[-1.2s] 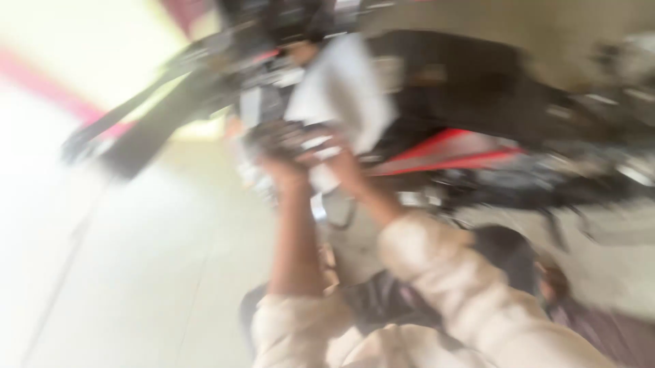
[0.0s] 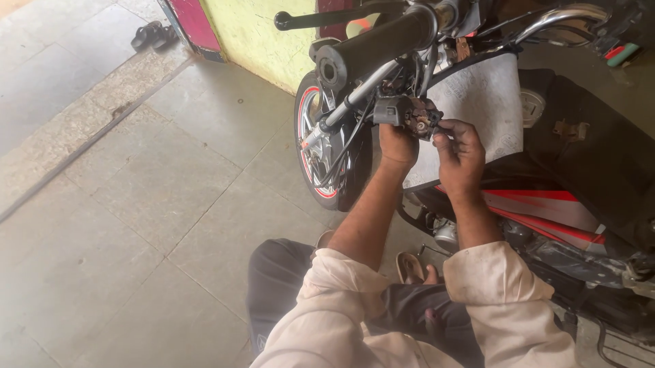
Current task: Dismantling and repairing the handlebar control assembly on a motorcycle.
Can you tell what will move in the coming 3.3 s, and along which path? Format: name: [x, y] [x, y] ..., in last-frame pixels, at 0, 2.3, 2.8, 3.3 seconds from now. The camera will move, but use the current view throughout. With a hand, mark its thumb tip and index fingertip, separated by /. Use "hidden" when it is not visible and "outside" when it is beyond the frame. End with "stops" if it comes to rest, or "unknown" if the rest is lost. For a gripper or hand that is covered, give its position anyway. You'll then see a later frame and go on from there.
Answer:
black handlebar switch housing: [407, 113] [434, 106] stops
left hand: [399, 107]/[416, 105] [347, 279]/[330, 289] [272, 327]/[246, 320] [379, 174]/[373, 157]

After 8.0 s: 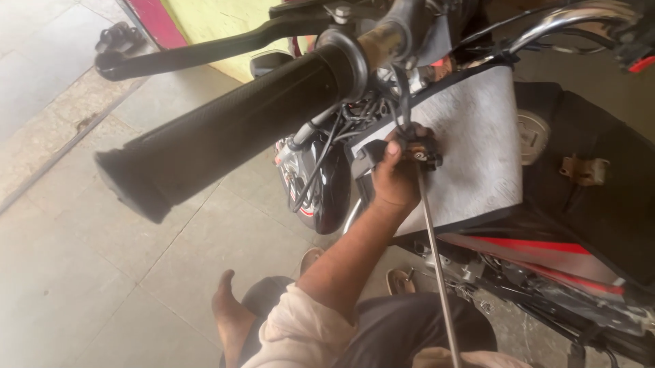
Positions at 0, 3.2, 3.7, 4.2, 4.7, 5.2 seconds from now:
long screwdriver with purple and grey handle: hidden hidden hidden hidden [437, 302] [433, 287]
left hand: [393, 147]/[419, 131] [390, 143]/[413, 130] [391, 146]/[413, 132] [390, 142]/[412, 128] [390, 141]/[409, 126] [389, 138]/[405, 123]

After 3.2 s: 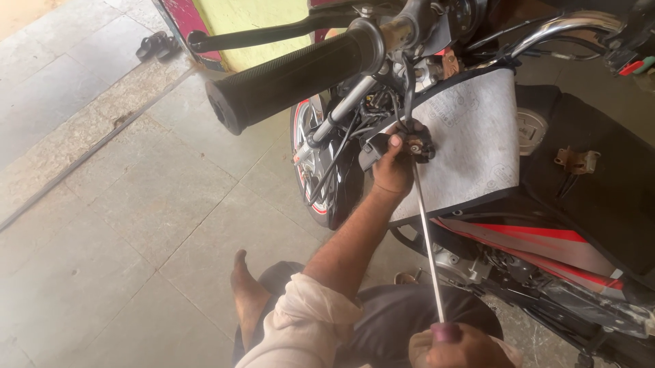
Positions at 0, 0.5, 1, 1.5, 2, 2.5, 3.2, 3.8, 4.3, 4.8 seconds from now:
long screwdriver with purple and grey handle: hidden hidden hidden [434, 278] [433, 275] [430, 272] [407, 272] [410, 273] [409, 272] [405, 271]

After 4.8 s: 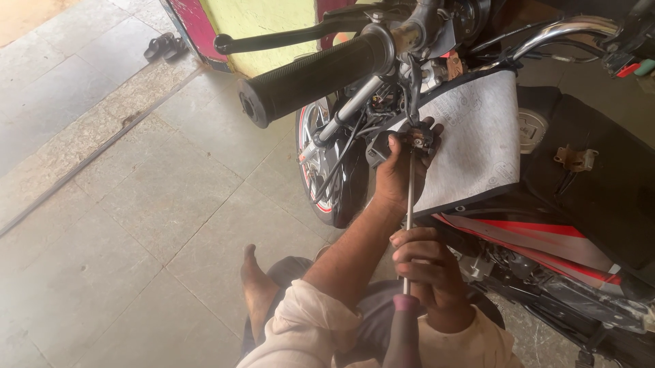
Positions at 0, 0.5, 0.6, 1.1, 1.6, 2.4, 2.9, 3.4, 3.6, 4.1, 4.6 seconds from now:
black handlebar switch housing: [407, 142] [407, 142] [406, 143] [402, 141] [403, 141] [406, 141] [402, 127] stops
long screwdriver with purple and grey handle: [407, 264] [423, 283] [447, 288] [456, 264] [458, 264] [484, 282] outside outside outside outside outside
left hand: [389, 136]/[424, 123] [389, 135]/[424, 124] [388, 134]/[420, 123] [389, 135]/[416, 117] [389, 134]/[416, 116] [397, 147]/[413, 135] [379, 260]/[385, 256] [565, 173]/[554, 165] [544, 160]/[539, 162] stops
right hand: [400, 273]/[401, 268] [425, 317]/[426, 297] [456, 322]/[452, 307] [468, 250]/[461, 242] [472, 251]/[464, 246] [500, 275]/[509, 274] outside outside outside outside outside

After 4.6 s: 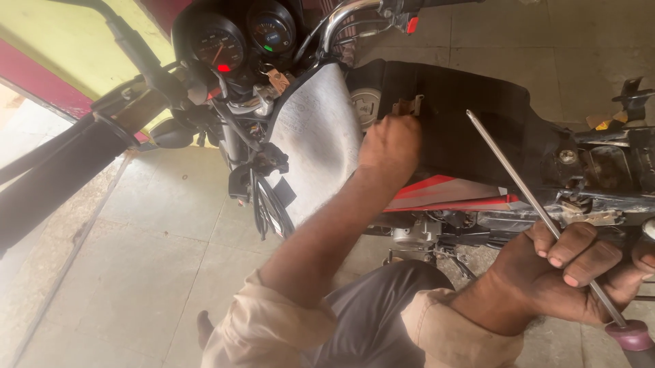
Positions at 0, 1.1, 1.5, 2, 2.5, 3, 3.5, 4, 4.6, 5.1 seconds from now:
black handlebar switch housing: [261, 167] [261, 167] [261, 167] [261, 167] [268, 177] [272, 179] [280, 176] [280, 177] [271, 179] [270, 178]
long screwdriver with purple and grey handle: [560, 238] [548, 234] [528, 222] [428, 255] [332, 297] [329, 285] [324, 280] [356, 257] [305, 293] [321, 279]
left hand: [400, 140]/[403, 140] [397, 153]/[407, 140] [398, 158]/[404, 148] [282, 197]/[272, 185] [285, 180]/[267, 145] [286, 169]/[271, 150] [294, 166]/[277, 148] [290, 173]/[270, 149] [283, 175]/[267, 145] [280, 175]/[264, 146]
right hand: [644, 276]/[631, 255] [625, 264]/[617, 251] [609, 260]/[568, 255] [486, 311]/[478, 271] [347, 272]/[342, 294] [349, 268]/[330, 281] [348, 270]/[325, 284] [388, 248]/[356, 228] [340, 329]/[308, 301] [357, 327]/[338, 303]

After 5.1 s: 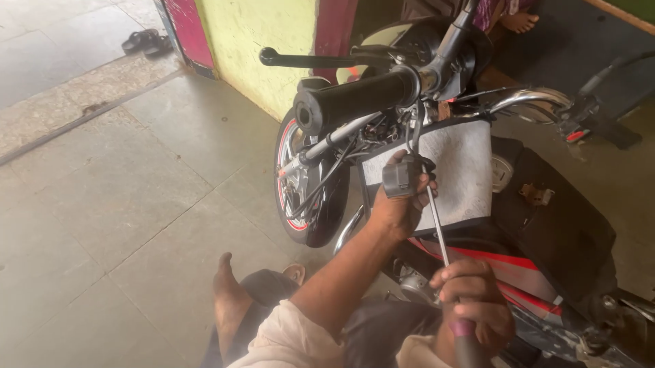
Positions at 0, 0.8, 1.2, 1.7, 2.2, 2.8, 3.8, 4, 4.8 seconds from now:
black handlebar switch housing: [406, 176] [395, 178] [395, 176] [392, 173] [393, 171] [391, 169] [394, 169] stops
long screwdriver with purple and grey handle: [450, 278] [492, 277] [504, 278] [488, 270] [470, 277] [501, 254] [512, 254] [518, 255] [523, 236]
left hand: [427, 179]/[407, 149] [409, 166]/[401, 154] [408, 169]/[404, 160] [394, 160]/[402, 157] [398, 158]/[404, 157] [395, 155]/[402, 157] [397, 155]/[405, 158] stops
right hand: [475, 332]/[461, 305] [511, 340]/[548, 321] outside/[601, 354] outside/[601, 362] outside outside/[635, 326] outside/[619, 303] outside/[621, 288] outside/[641, 286]

